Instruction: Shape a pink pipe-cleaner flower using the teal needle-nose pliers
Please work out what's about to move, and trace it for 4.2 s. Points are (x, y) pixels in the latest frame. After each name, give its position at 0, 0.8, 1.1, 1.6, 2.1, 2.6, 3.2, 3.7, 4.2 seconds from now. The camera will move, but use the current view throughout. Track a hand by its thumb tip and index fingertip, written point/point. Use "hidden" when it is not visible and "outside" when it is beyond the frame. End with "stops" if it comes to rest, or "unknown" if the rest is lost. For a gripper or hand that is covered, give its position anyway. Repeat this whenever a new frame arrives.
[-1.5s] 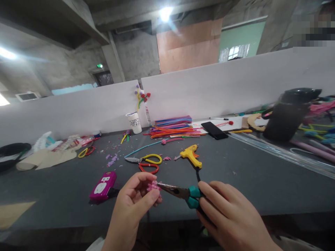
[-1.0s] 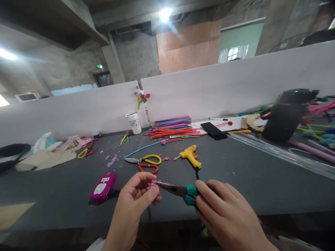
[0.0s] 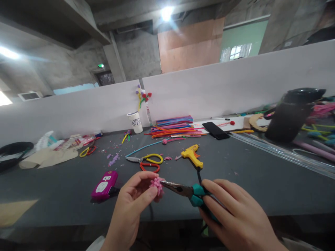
pink pipe-cleaner flower: (157, 184) (157, 183) (157, 186) (156, 186) (156, 186) (157, 184) (145, 179) (149, 191) (151, 190)
teal needle-nose pliers: (190, 192) (190, 194) (190, 195) (191, 194) (191, 194) (191, 191) (196, 187) (186, 193) (186, 193)
left hand: (158, 184)/(157, 177) (159, 185)/(153, 174) (154, 181)/(156, 179) (154, 178)/(155, 178) (154, 177)/(155, 178) (154, 178)/(154, 175) (142, 169)/(142, 166) (148, 184)/(147, 182) (149, 185)/(149, 183)
right hand: (205, 200)/(202, 204) (207, 202)/(203, 208) (205, 204)/(201, 207) (206, 205)/(201, 208) (205, 206)/(202, 209) (204, 203)/(200, 205) (216, 200)/(211, 204) (199, 202)/(199, 209) (200, 199)/(200, 206)

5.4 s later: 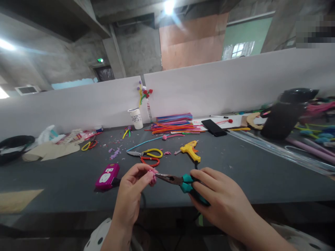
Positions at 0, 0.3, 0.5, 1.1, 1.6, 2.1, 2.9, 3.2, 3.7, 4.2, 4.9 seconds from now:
right hand: (192, 188)/(191, 192) (191, 189)/(192, 196) (189, 192)/(190, 198) (190, 193)/(189, 197) (191, 193)/(190, 199) (191, 189)/(191, 197) (190, 191)/(190, 195) (189, 193)/(189, 196) (188, 191)/(189, 196) (191, 189)/(192, 194) (192, 190)/(192, 195)

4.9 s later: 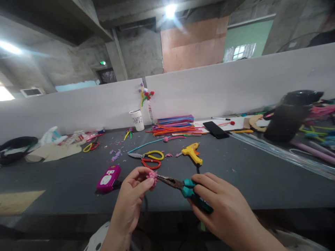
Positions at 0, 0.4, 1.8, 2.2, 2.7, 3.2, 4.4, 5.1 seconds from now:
teal needle-nose pliers: (182, 185) (181, 184) (180, 185) (181, 185) (180, 184) (179, 183) (178, 183) (186, 180)
left hand: (155, 177)/(152, 172) (155, 178)/(153, 173) (154, 173)/(151, 173) (153, 174)/(151, 173) (155, 175)/(151, 175) (154, 177)/(151, 175) (154, 177)/(152, 174) (149, 173)/(149, 170)
right hand: (194, 194)/(194, 200) (193, 192)/(192, 198) (192, 192)/(191, 198) (193, 192)/(192, 198) (193, 191)/(191, 198) (192, 190)/(190, 197) (190, 187)/(189, 195) (198, 186)/(197, 189)

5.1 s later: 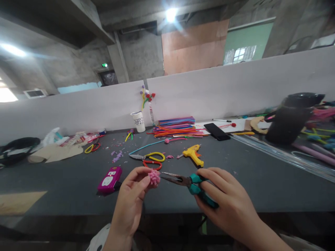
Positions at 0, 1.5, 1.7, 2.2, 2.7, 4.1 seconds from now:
teal needle-nose pliers: (188, 181) (183, 186) (182, 187) stops
right hand: (200, 188)/(199, 191) (196, 192)/(194, 197) (195, 194)/(193, 199) (193, 195)/(193, 199) (191, 199)/(191, 204) (191, 198)/(191, 203)

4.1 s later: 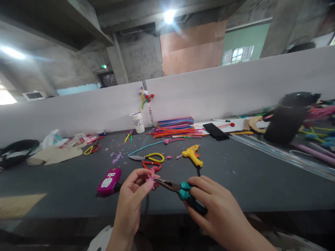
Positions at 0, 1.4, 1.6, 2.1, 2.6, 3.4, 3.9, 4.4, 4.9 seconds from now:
right hand: (190, 198)/(189, 203) (190, 198)/(188, 203) (189, 199)/(189, 204) (189, 197)/(186, 201) (188, 195)/(188, 199) (188, 191)/(185, 198) (191, 193)/(190, 199) (189, 196)/(188, 202) (192, 193)/(191, 199)

